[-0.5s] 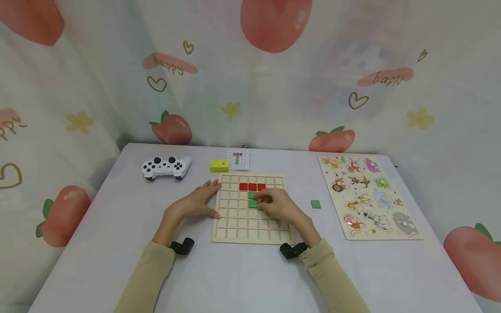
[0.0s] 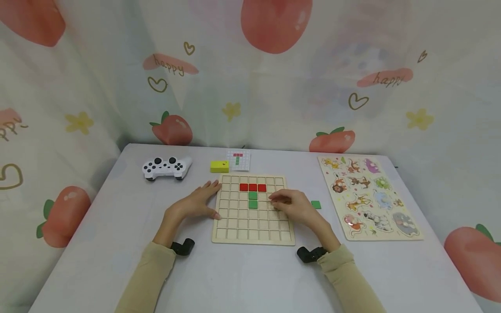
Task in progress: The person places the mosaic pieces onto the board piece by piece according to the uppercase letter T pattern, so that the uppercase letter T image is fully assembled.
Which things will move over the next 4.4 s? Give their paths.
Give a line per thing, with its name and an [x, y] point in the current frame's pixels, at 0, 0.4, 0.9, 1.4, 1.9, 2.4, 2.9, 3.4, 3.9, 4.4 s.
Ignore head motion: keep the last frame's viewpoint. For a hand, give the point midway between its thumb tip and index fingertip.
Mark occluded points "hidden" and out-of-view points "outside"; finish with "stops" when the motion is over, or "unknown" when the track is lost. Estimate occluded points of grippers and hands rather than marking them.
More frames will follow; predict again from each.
green square mosaic tile: [316, 204] [316, 204] [316, 204] [315, 204] [316, 204] [312, 205] [302, 204] [289, 205] [277, 204] [266, 206]
right hand: [279, 201] [297, 198] [320, 193] [325, 200] [324, 203] [320, 204] [310, 202] [298, 201] [286, 202] [276, 205]

